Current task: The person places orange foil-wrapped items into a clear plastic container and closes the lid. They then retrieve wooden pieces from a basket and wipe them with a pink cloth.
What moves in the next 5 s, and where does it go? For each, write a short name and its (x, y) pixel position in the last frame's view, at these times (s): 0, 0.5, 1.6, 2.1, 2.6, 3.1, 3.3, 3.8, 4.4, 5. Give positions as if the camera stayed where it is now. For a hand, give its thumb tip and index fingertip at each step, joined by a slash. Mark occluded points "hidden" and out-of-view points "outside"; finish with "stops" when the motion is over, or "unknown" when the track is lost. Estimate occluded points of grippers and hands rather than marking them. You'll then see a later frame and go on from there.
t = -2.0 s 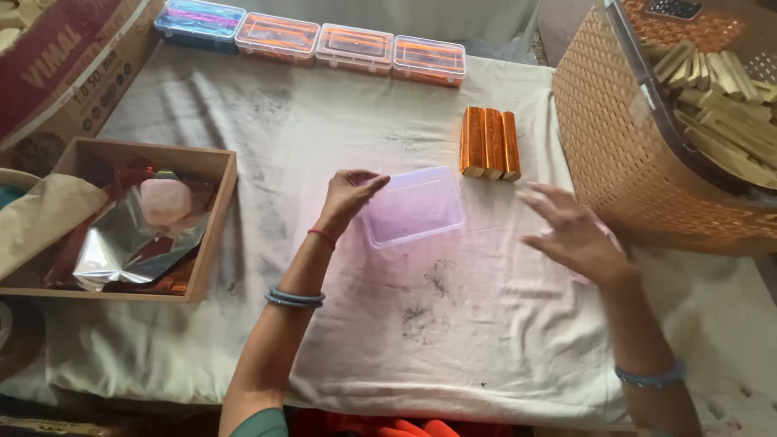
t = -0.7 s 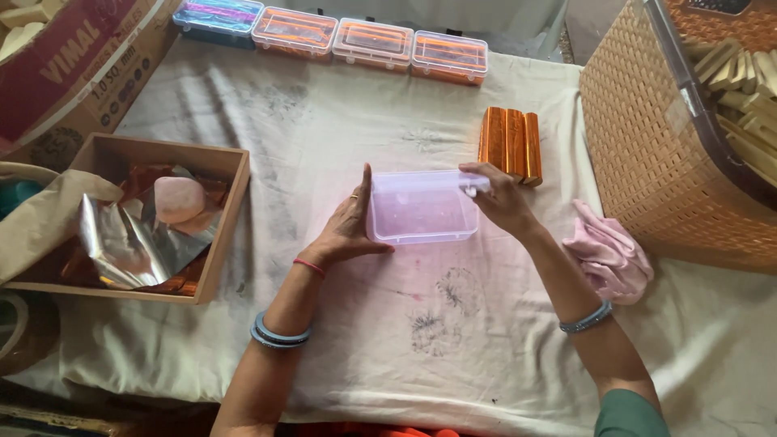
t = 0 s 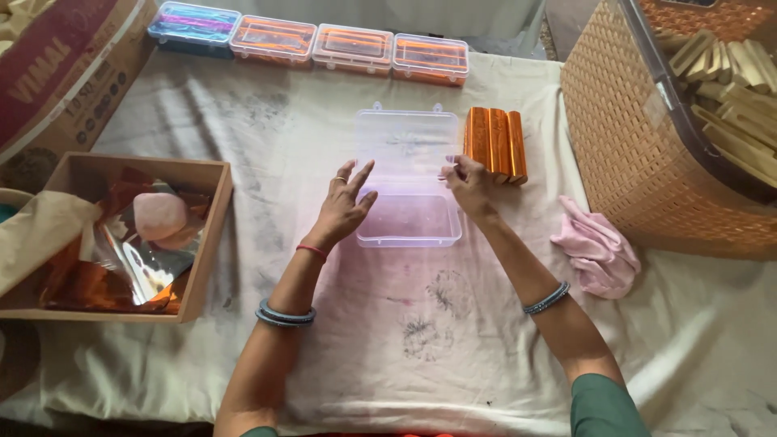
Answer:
orange foil-wrapped bar: (477, 137) (477, 137) (477, 137) (477, 137) (473, 139) (468, 138) (468, 138) (467, 135) (420, 229) (402, 203)
left hand: (375, 194)/(371, 161) (368, 192)/(365, 160) (368, 191)/(365, 162) (366, 193)/(364, 165) (366, 193)/(363, 166) (364, 195)/(361, 167) (365, 194)/(362, 167) (364, 192)/(362, 165) (362, 186)/(361, 164) (366, 181)/(365, 161)
right hand: (445, 167)/(444, 160) (533, 139)/(532, 139) (468, 149)/(485, 149) (461, 158)/(483, 150) (461, 163)/(475, 158) (458, 161)/(470, 156) (458, 162)/(466, 154) (466, 151)/(472, 132) (459, 239)/(438, 211) (426, 210)/(411, 190)

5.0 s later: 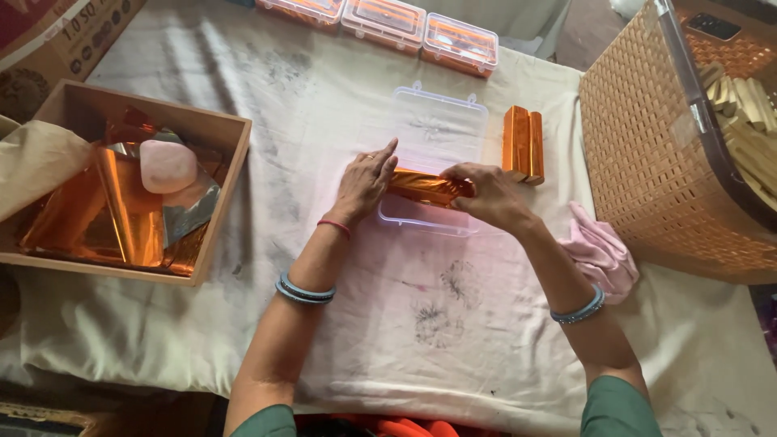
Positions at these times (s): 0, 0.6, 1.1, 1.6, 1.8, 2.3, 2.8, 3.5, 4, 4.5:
orange foil-wrapped bar: (516, 142) (516, 142) (516, 142) (516, 142) (520, 133) (513, 130) (501, 201) (432, 204) (440, 200) (437, 199)
left hand: (395, 160)/(394, 139) (399, 188)/(393, 142) (400, 187)/(393, 141) (400, 168)/(391, 140) (398, 169)/(391, 139) (398, 170)/(391, 140) (397, 169)/(391, 141) (395, 164)/(393, 140) (394, 159)/(395, 142) (406, 183)/(396, 144)
right hand: (455, 199)/(442, 176) (451, 194)/(445, 170) (460, 193)/(462, 174) (527, 144)/(535, 144) (511, 146)/(532, 146) (503, 151)/(520, 139) (528, 215)/(527, 182) (465, 209)/(450, 192) (458, 210)/(451, 192) (461, 204)/(454, 182)

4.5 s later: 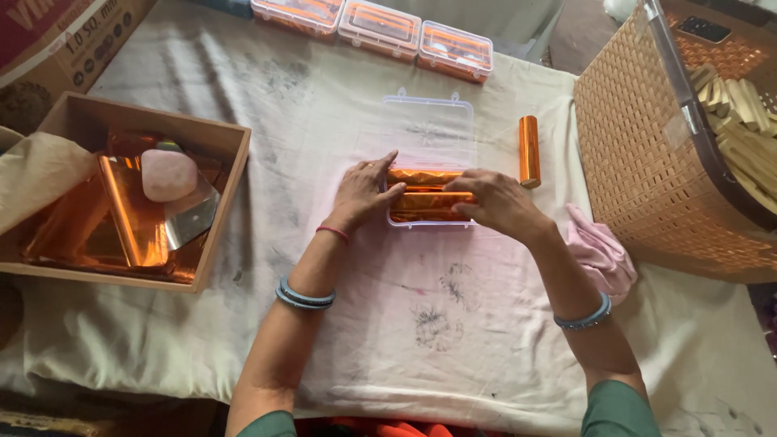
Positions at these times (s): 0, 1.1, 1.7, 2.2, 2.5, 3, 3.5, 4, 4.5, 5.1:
orange foil-wrapped bar: (431, 204) (436, 198) (436, 195) (442, 191) (446, 191) (445, 192) (431, 196) (429, 192) stops
orange foil-wrapped bar: (528, 151) (528, 151) (528, 151) (528, 151) (528, 151) (534, 148) (478, 194) (431, 210) (430, 209) (418, 213)
left hand: (403, 188)/(393, 150) (409, 202)/(393, 147) (403, 206)/(395, 147) (411, 197)/(418, 174) (410, 197)/(413, 188) (409, 188)/(411, 186) (396, 170)/(409, 186) (389, 166)/(407, 183) (399, 176)/(407, 184) (399, 203)/(411, 191)
right hand: (457, 208)/(450, 187) (461, 206)/(467, 190) (498, 194)/(501, 178) (468, 203)/(466, 186) (477, 189)/(479, 176) (522, 155)/(537, 158) (497, 209)/(488, 177) (453, 224)/(439, 205) (447, 218)/(433, 199) (413, 220)/(416, 202)

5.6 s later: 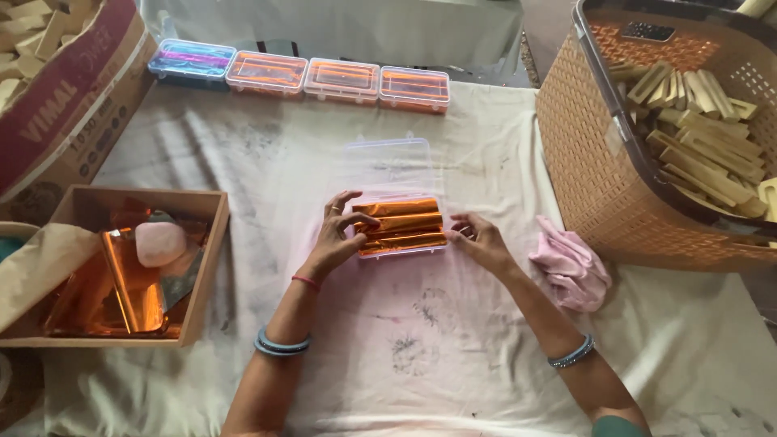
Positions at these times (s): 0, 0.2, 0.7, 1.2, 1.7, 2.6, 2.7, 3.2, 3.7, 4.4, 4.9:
clear plastic hinged container: (399, 227) (399, 226) (398, 223) (400, 225) (401, 225) (400, 224) (402, 224) (401, 221) (399, 216) (406, 207) (407, 209)
left hand: (362, 238)/(376, 224) (361, 238)/(376, 224) (371, 227)/(376, 219) (368, 224)/(370, 218) (368, 224)/(371, 218) (364, 227)/(359, 193) (362, 228)/(363, 199) (370, 240)/(364, 198) (369, 232)/(353, 193) (371, 227)/(358, 191) (384, 240)/(366, 188)
right hand: (448, 232)/(452, 214) (446, 231)/(453, 206) (443, 235)/(436, 214) (438, 225)/(437, 211) (434, 229)/(432, 213) (445, 201)/(439, 199) (442, 215)/(439, 203) (442, 218)/(439, 197) (441, 219)/(439, 198) (449, 208)/(451, 190) (449, 210)/(450, 192)

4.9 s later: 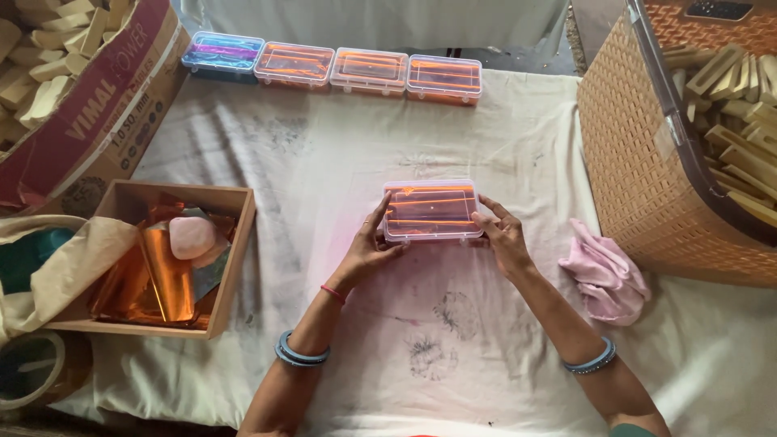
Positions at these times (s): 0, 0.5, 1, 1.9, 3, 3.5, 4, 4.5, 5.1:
clear plastic hinged container: (432, 212) (431, 213) (427, 213) (429, 213) (443, 200) (527, 108) (527, 101) (516, 95) (517, 87)
left hand: (407, 246)/(389, 192) (406, 246)/(391, 194) (404, 244)/(387, 192) (405, 245)/(388, 192) (368, 205)/(371, 196) (391, 227)/(398, 219) (392, 235)/(401, 226) stops
right hand: (476, 215)/(478, 195) (474, 215)/(476, 194) (470, 217)/(472, 197) (470, 216)/(472, 198) (486, 210)/(492, 191) (561, 119)/(563, 113) (567, 101)/(559, 104) (546, 98)/(550, 92) (525, 103)/(543, 81)

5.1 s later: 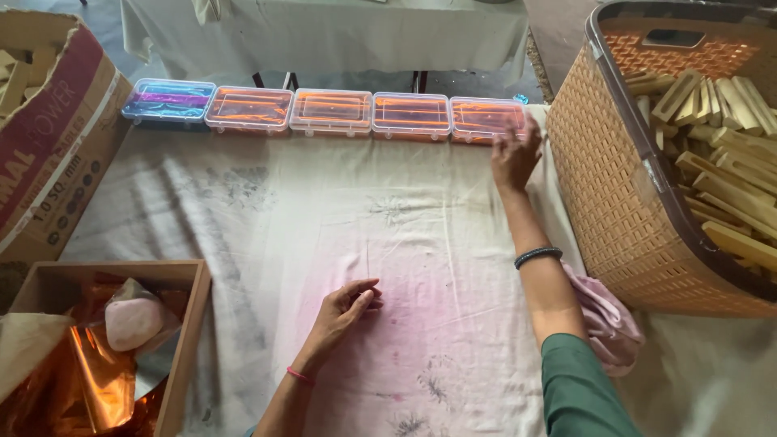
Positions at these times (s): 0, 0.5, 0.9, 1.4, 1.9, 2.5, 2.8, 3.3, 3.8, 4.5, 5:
tan woven plastic basket: (677, 158) (677, 158) (677, 158) (677, 158) (677, 158) (677, 158) (677, 158) (677, 158) (677, 158) (735, 148) (746, 151)
left hand: (369, 293)/(377, 282) (371, 293)/(378, 282) (372, 294)/(378, 283) (373, 296)/(377, 285) (376, 287)/(382, 276) (385, 288)/(387, 275) (416, 257)/(417, 242) (405, 260)/(409, 251) (402, 264)/(408, 253) (642, 153)/(623, 131) (637, 162)/(614, 136)
right hand: (497, 135)/(514, 113) (464, 148)/(464, 129) (462, 158)/(464, 129) (464, 157)/(465, 127) (462, 171)/(468, 152) (462, 282)/(459, 247) (492, 363)/(496, 356) outside (770, 139)/(769, 146) (690, 256)/(719, 229) (706, 257)/(738, 234)

